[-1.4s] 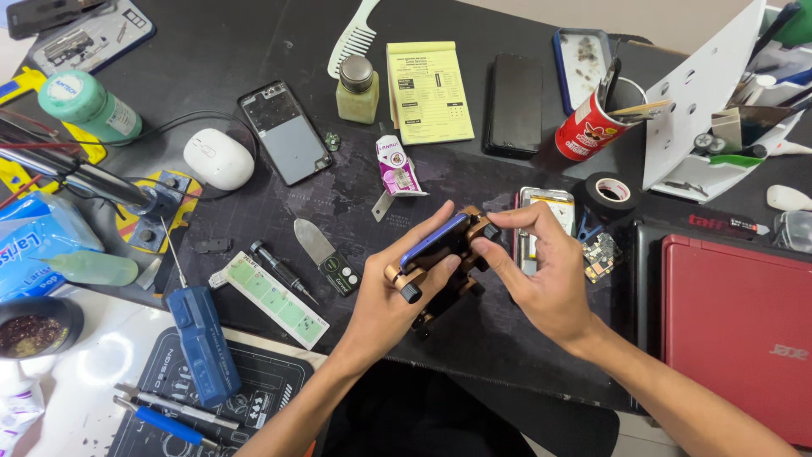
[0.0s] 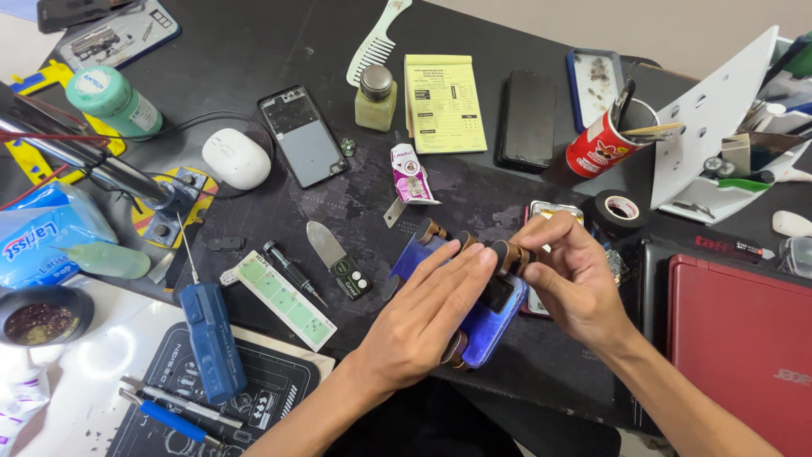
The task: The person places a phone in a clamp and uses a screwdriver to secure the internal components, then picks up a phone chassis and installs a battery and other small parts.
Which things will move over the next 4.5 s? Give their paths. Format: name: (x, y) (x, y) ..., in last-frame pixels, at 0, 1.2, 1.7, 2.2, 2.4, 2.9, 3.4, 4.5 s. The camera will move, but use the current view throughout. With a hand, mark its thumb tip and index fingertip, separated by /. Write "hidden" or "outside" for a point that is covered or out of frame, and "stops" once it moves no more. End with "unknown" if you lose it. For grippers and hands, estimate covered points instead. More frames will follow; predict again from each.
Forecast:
left hand: (475, 316)/(483, 255) (464, 297)/(461, 245) (469, 311)/(467, 244) (462, 300)/(465, 237) (465, 301)/(466, 240) (462, 300)/(470, 243) (461, 296)/(468, 244) (477, 314)/(479, 255)
right hand: (525, 271)/(530, 248) (509, 273)/(523, 227) (513, 270)/(512, 256) (495, 283)/(508, 254) (508, 275)/(506, 258) (521, 244)/(494, 269) (517, 255)/(511, 289) (522, 275)/(509, 282)

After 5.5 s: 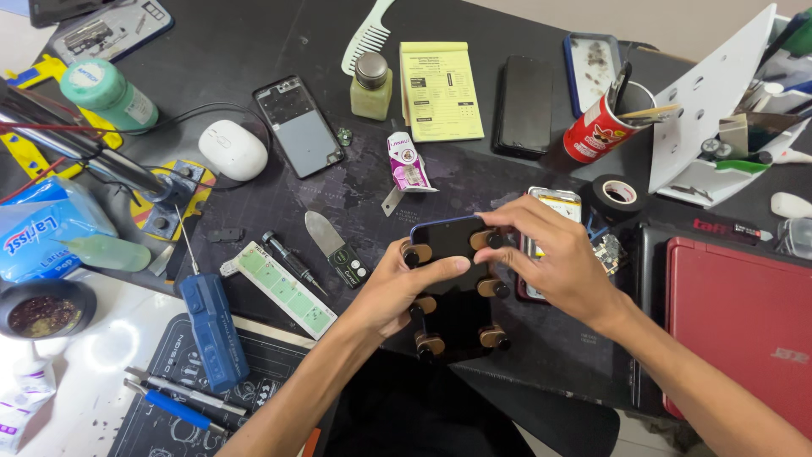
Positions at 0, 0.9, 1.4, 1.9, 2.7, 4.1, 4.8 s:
blue phone fitted with screw clamps: (453, 289) (476, 243) (443, 247) stops
left hand: (464, 264)/(467, 251) (496, 202)/(460, 181) (467, 256)/(456, 207) (324, 285)/(320, 238) (234, 260)/(239, 215) outside outside
right hand: (481, 259)/(483, 219) (557, 216)/(552, 192) (365, 151)/(359, 143) (292, 155)/(296, 149) (297, 128)/(299, 115) (216, 323)/(227, 305) outside

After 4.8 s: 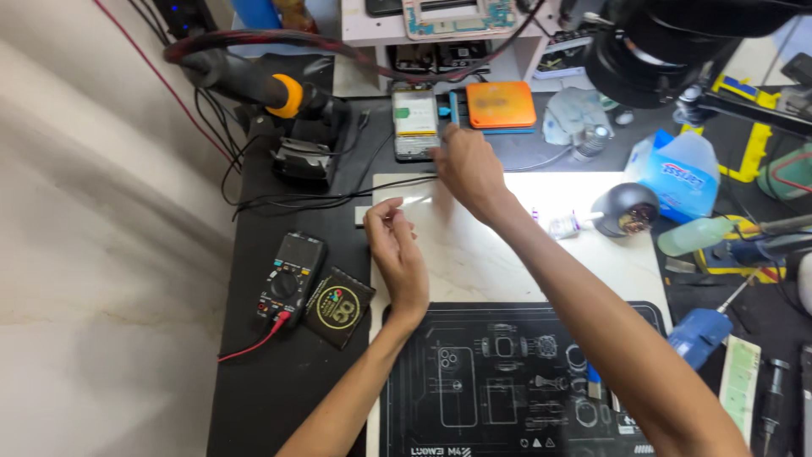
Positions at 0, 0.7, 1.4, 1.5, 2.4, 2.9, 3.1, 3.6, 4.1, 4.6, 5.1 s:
open phone chassis with battery: (415, 123) (456, 140) (573, 331) (578, 337) (545, 272) (556, 302) (555, 297) (570, 300) (588, 328) (607, 341) (717, 352)
blue rotary tool with metal rod: (689, 345) (689, 345) (689, 345) (689, 345) (689, 345) (689, 345) (680, 345) (685, 364) outside outside outside
left hand: (400, 217)/(404, 204) (395, 218)/(397, 207) (461, 240)/(468, 247) (458, 241)/(466, 247) (539, 302)/(553, 279) (553, 316)/(563, 305) (536, 296)/(558, 299) (542, 284)/(570, 301) (571, 314)/(584, 325) (592, 329)/(600, 336) (691, 325)/(699, 352)
right hand: (432, 152)/(447, 143) (501, 128)/(460, 153) (625, 287)/(563, 317) (627, 289)/(566, 323) (644, 330)/(622, 259) (667, 376)/(656, 328) (659, 427)/(631, 347) (716, 419)/(665, 377) outside outside outside

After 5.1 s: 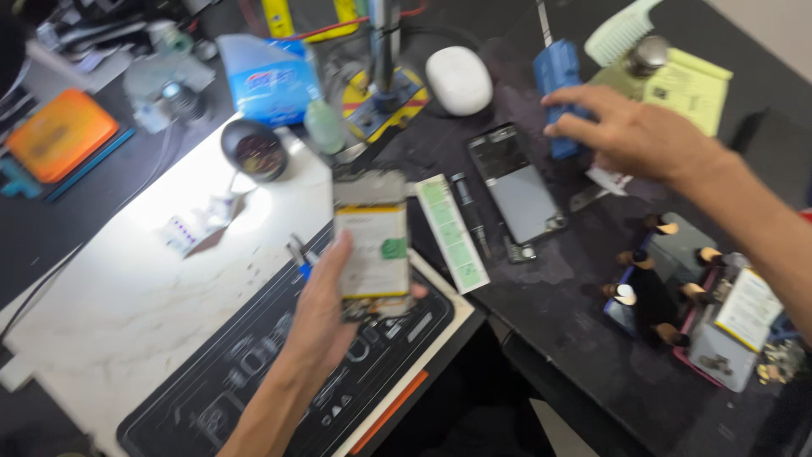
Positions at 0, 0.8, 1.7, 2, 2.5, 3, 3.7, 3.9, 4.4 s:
open phone chassis with battery: (372, 245) (384, 240) (259, 273) (260, 279) (255, 275) (256, 267) (251, 274) (246, 271) (269, 282)
blue rotary tool with metal rod: (561, 98) (504, 79) stops
small green phone component: hidden hidden (417, 229) (348, 242) (309, 252) (319, 262) (336, 249) stops
left hand: (344, 236)/(392, 238) (329, 231)/(409, 227) (207, 285)/(288, 253) (206, 291)/(286, 256) (214, 288)/(280, 253) (217, 290)/(267, 252) (217, 293)/(271, 253) (224, 294)/(262, 251) (263, 297)/(279, 265)
right hand: (600, 148)/(559, 128) (557, 107)/(543, 66) (433, 235)/(426, 221) (350, 244)/(345, 232) (309, 257)/(308, 247) (326, 272)/(321, 257) (333, 279)/(333, 266) (342, 281)/(340, 265) (355, 284)/(351, 260)

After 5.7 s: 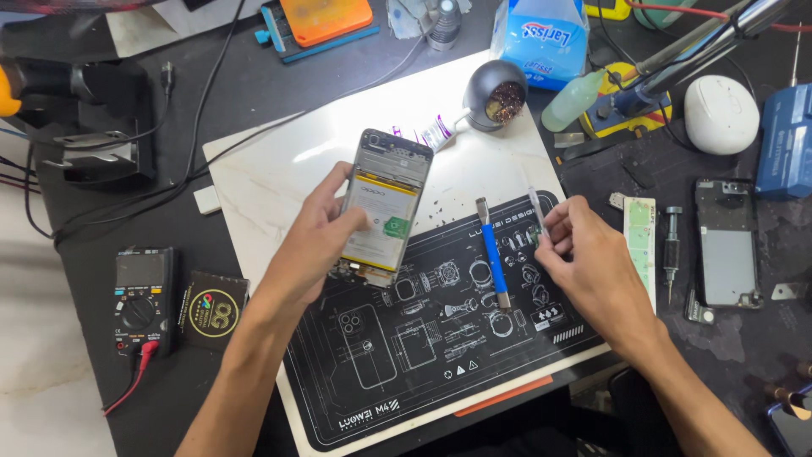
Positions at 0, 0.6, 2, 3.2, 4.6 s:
open phone chassis with battery: (383, 208) (370, 199) (382, 207) (425, 281) (450, 274)
blue-handled craft knife: (494, 254) (509, 210) (508, 180) stops
slim silver craft knife: (542, 226) hidden (575, 215) stops
dark precision screwdriver: (671, 251) (671, 251) (671, 251) (671, 251) (490, 219)
left hand: (368, 219)/(378, 178) (353, 213)/(364, 171) (348, 179)/(380, 175) (435, 257)/(440, 250) (465, 307)/(453, 239)
right hand: (538, 237)/(553, 224) (509, 223)/(519, 202) (445, 311)/(432, 230) (661, 226)/(693, 230) (485, 241)/(517, 208)

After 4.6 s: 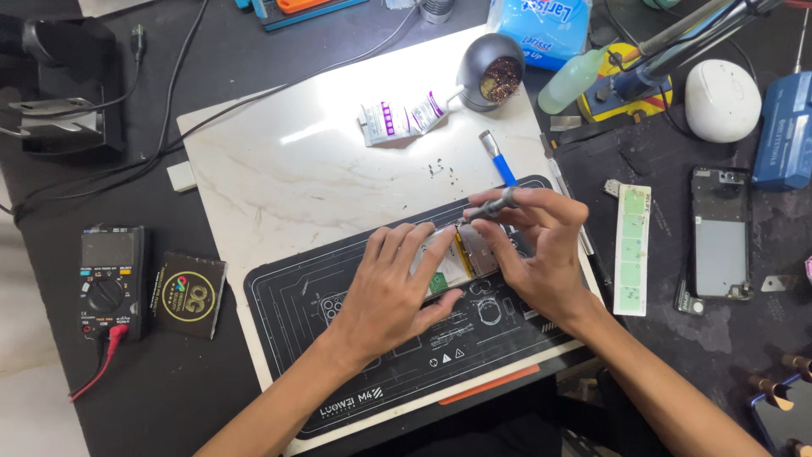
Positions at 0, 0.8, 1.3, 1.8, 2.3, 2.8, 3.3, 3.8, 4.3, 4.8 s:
dark precision screwdriver: (490, 207) (485, 208) (480, 208) (470, 202) (491, 208) (484, 211) (479, 207) stops
left hand: (459, 297)/(449, 227) (401, 244)/(407, 215) (385, 235)/(380, 221) (414, 200)/(394, 198) (433, 198)/(444, 189) (437, 202)/(446, 197) (448, 213)/(453, 203) (451, 223)/(453, 215) (446, 214)/(451, 199) (446, 226)/(453, 215)
right hand: (482, 230)/(519, 197) (478, 228)/(508, 198) (463, 224)/(485, 208) (479, 208)/(479, 194) (473, 233)/(490, 213) (470, 218)/(490, 197) (476, 229)/(493, 209) (483, 223)/(490, 207) (481, 224)/(494, 209) (476, 223)/(483, 203)

